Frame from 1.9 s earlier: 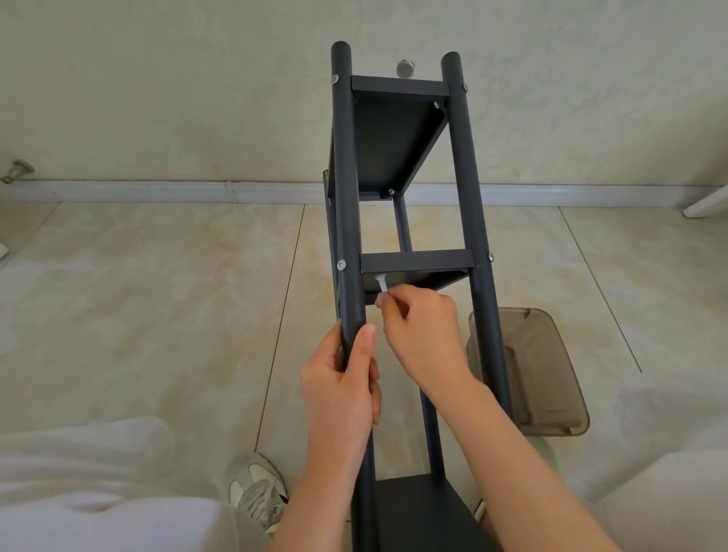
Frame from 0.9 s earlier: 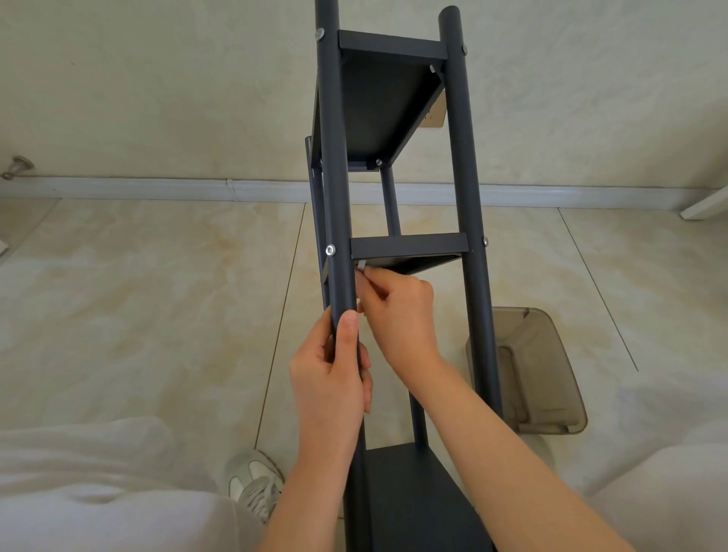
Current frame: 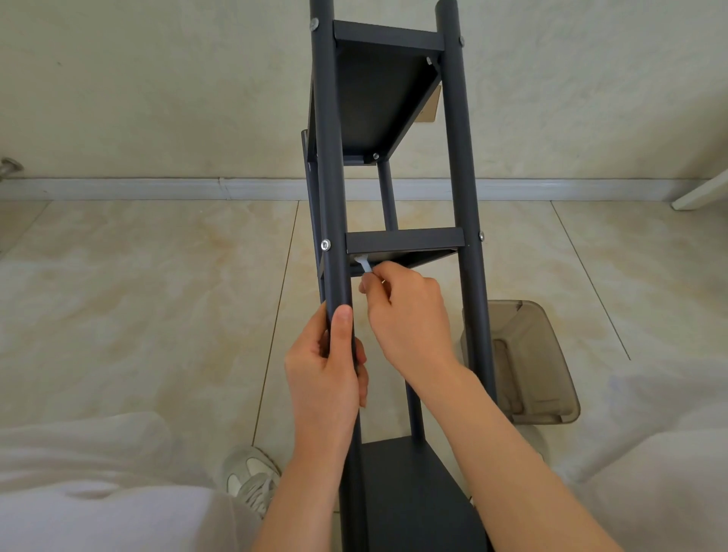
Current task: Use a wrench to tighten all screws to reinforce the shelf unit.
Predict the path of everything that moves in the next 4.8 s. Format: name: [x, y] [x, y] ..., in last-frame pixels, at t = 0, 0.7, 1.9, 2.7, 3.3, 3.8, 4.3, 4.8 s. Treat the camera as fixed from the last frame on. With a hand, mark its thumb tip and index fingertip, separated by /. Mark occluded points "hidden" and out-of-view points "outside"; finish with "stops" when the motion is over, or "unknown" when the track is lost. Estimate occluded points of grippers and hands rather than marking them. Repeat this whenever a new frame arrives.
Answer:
black three-tier shelf unit: [398, 245] [396, 246] [389, 244] [381, 224] [389, 228] [394, 231] [399, 230] [387, 212]
small silver wrench: [366, 266] [357, 262] [404, 279] [487, 362] hidden hidden hidden hidden
left hand: [345, 305]/[361, 338] [344, 306]/[361, 321] [338, 307]/[356, 341] [331, 297]/[340, 318] [337, 302]/[343, 302] [353, 312]/[349, 301] [359, 318]/[345, 309] [303, 259]/[298, 279]
right hand: [368, 269]/[362, 287] [355, 266]/[350, 293] [398, 294]/[398, 323] [483, 372]/[473, 377] [498, 375]/[490, 386] [503, 137]/[467, 164] [478, 131]/[474, 81] [431, 126]/[450, 32]

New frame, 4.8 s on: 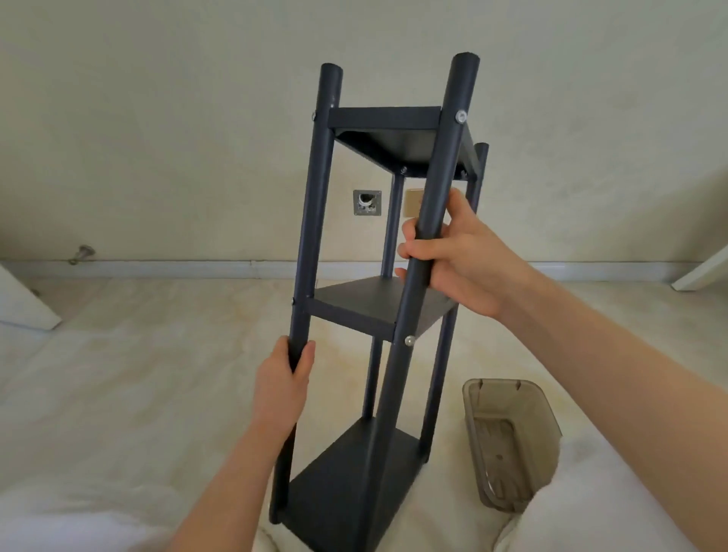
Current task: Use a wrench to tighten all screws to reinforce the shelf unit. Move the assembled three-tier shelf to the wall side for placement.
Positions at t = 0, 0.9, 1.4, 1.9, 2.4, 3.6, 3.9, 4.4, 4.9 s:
black three-tier shelf unit: [375, 307] [374, 312] [348, 310] [311, 303] [290, 260] outside outside outside outside
left hand: [311, 341]/[306, 357] [345, 255]/[332, 265] [299, 248]/[282, 270] [239, 195]/[230, 228] [202, 179]/[200, 194] outside outside outside outside
right hand: [400, 253]/[410, 195] [407, 199]/[395, 190] [470, 235]/[482, 238] [430, 197]/[433, 191] [364, 167]/[364, 166] outside outside outside outside

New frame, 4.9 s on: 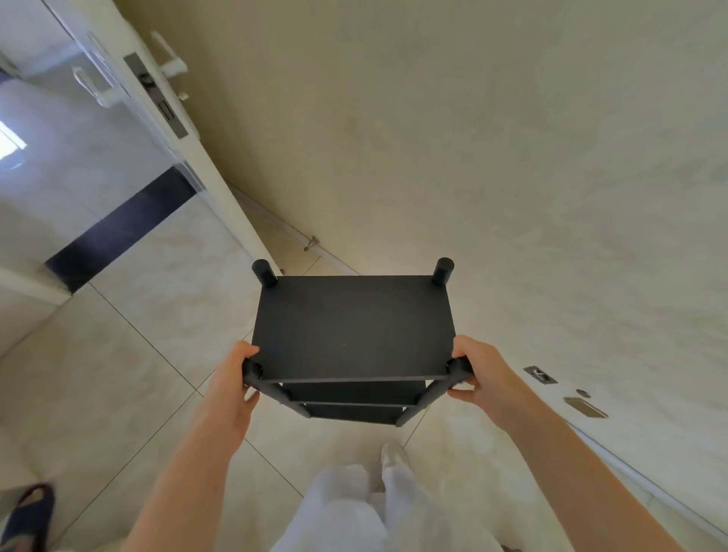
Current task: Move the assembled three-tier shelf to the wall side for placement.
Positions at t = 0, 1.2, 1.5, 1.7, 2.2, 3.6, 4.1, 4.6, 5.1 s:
black three-tier shelf unit: [356, 347] [315, 241] [318, 245] [320, 249] [318, 253] [323, 234] [316, 219] stops
left hand: [260, 348]/[263, 352] [251, 246]/[250, 244] [261, 244]/[262, 243] [266, 245]/[269, 244] [265, 248]/[269, 247] [311, 206]/[305, 202] [303, 193]/[298, 191] stops
right hand: [451, 360]/[455, 362] [359, 281]/[361, 272] [353, 287]/[355, 276] [350, 291]/[354, 280] [347, 288]/[350, 286] [348, 241]/[374, 242] [339, 225]/[362, 229] [334, 224]/[355, 229] [341, 227]/[357, 228]

